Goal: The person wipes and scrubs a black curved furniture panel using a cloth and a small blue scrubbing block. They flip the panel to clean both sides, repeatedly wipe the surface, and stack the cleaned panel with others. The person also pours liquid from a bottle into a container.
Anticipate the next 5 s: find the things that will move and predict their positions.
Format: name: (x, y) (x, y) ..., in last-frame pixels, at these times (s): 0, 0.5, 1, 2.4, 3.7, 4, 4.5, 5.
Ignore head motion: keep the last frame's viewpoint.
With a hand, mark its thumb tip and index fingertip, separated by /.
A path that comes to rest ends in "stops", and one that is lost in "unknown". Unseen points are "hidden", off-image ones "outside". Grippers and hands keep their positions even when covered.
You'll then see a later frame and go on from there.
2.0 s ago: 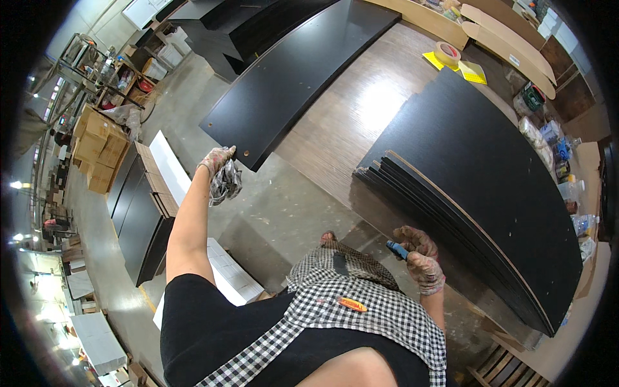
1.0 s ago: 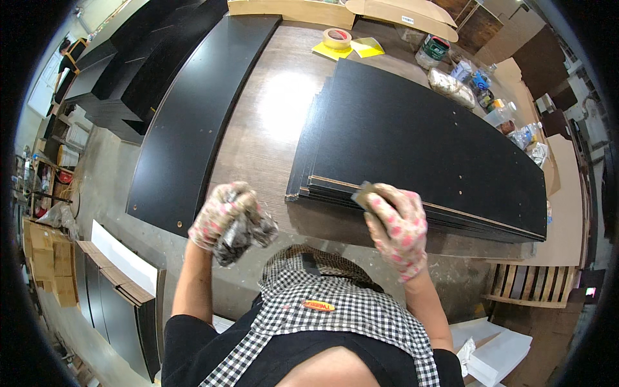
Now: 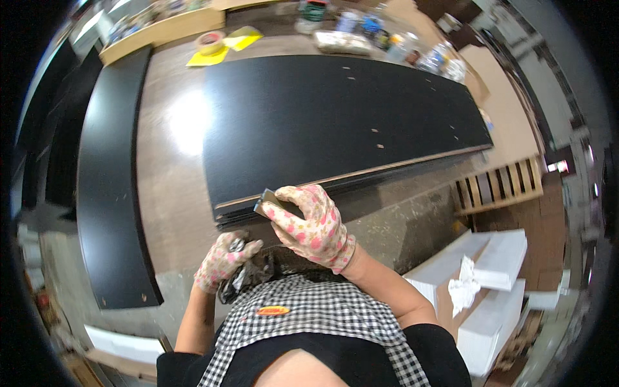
grey crumpled cloth: (235, 276) (251, 266) (324, 238) (368, 224) (256, 263) (254, 262) (259, 269) (292, 258)
small blue scrubbing block: (268, 203) (407, 166) (480, 154) (451, 154) (234, 198) (244, 207) (294, 195) (399, 165)
left hand: (254, 252)/(253, 240) (267, 245)/(269, 233) (339, 227)/(329, 219) (383, 225)/(367, 226) (271, 256)/(262, 250) (269, 257)/(263, 252) (276, 256)/(270, 252) (298, 248)/(314, 238)
right hand: (289, 225)/(278, 209) (401, 176)/(406, 164) (479, 154)/(482, 149) (447, 168)/(455, 153) (259, 210)/(240, 200) (259, 219)/(242, 207) (312, 212)/(303, 198) (408, 179)/(407, 167)

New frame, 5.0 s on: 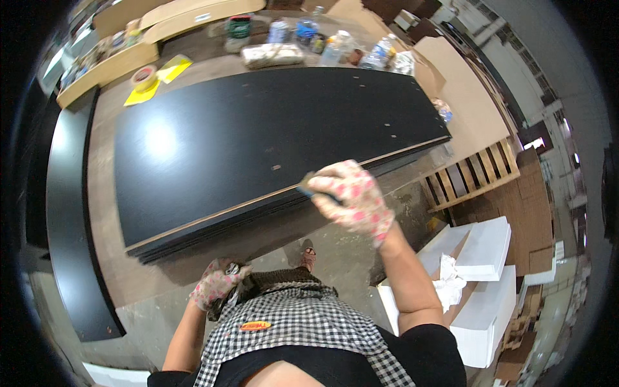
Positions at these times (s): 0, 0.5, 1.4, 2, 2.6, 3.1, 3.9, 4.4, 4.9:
grey crumpled cloth: (230, 288) (336, 232) (376, 198) (364, 114) (365, 115) (191, 126) (360, 81) (395, 87) (382, 71)
small blue scrubbing block: (309, 185) (440, 142) (449, 140) (455, 149) (447, 116) (445, 115) (457, 124) (463, 129) (438, 125)
left hand: (235, 278)/(250, 267) (353, 225)/(340, 225) (389, 197)/(379, 201) (369, 137)/(362, 113) (363, 145)/(358, 114) (205, 144)/(189, 119) (380, 100)/(375, 79) (400, 110)/(397, 86) (385, 86)/(380, 68)
right hand: (323, 199)/(319, 185) (442, 146)/(442, 140) (446, 144)/(447, 138) (456, 155)/(458, 147) (452, 121)/(449, 114) (443, 115)/(440, 104) (435, 96)/(432, 86) (461, 129)/(461, 122) (438, 135)/(443, 121)

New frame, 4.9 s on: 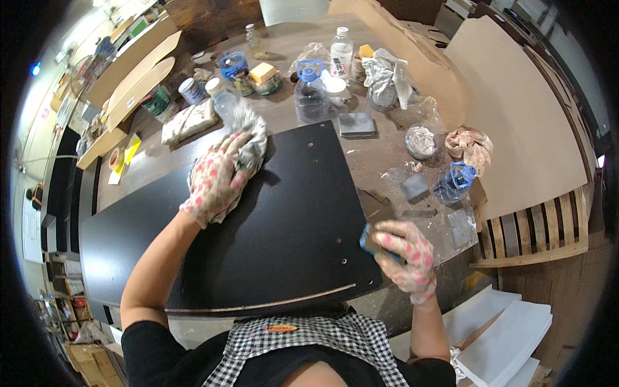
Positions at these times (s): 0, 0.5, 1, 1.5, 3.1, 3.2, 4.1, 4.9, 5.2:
grey crumpled cloth: (246, 140) (251, 157) (250, 152) (255, 149) (131, 222) (116, 222) (96, 276) (326, 167) (434, 281)
small blue scrubbing block: (373, 241) (348, 158) (345, 167) (386, 292) hidden hidden (456, 188) (412, 251) (495, 291)
black curved furniture panel: (218, 242) (224, 234) (229, 237) (229, 236) (151, 249) (151, 249) (156, 286) (230, 315) (421, 254)
left hand: (250, 170)/(245, 134) (245, 174)/(246, 139) (248, 161)/(246, 131) (253, 159)/(254, 129) (130, 243)/(120, 222) (123, 240)/(114, 224) (101, 275)/(94, 269) (319, 205)/(326, 170) (419, 287)/(452, 264)
right hand: (376, 256)/(379, 237) (357, 177)/(354, 154) (355, 192)/(355, 178) (392, 307)/(398, 298) (362, 200)/(371, 177) (365, 199)/(374, 176) (463, 218)/(476, 196) (414, 269)/(436, 239) (488, 305)/(505, 286)

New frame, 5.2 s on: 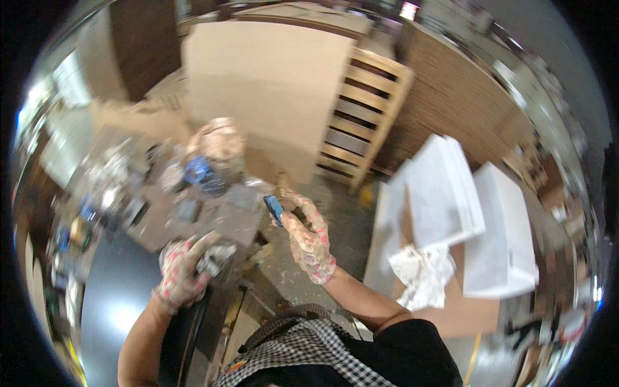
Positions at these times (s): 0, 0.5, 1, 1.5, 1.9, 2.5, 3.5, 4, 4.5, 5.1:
grey crumpled cloth: (213, 257) (204, 265) (202, 261) (244, 207) (225, 204) (217, 235) (223, 211) stops
small blue scrubbing block: (275, 209) (305, 236) (258, 181) (235, 165) (217, 187) (201, 220) (219, 194) (219, 201) (220, 201) (222, 196)
clear plastic bottle with blue cap and handle: (204, 176) (204, 176) (204, 176) (204, 176) (204, 176) (184, 161) (157, 209) stops
small cup of black liquid: hidden hidden hidden hidden hidden (211, 182) (211, 182) (210, 181) (210, 182) (222, 177)
left hand: (207, 272)/(212, 235) (207, 252)/(214, 240) (204, 245)/(203, 244) (247, 193)/(224, 189) (233, 189)/(216, 191) (214, 219)/(200, 227) (227, 198)/(214, 202) (228, 203)/(216, 210) stops
right hand: (282, 223)/(283, 195) (328, 236)/(313, 222) (263, 185)/(253, 164) (247, 170)/(222, 159) (226, 186)/(203, 182) (181, 144)/(167, 139) (212, 172)/(207, 170) (212, 171)/(209, 171) (214, 174)/(209, 175) (218, 169)/(214, 169)

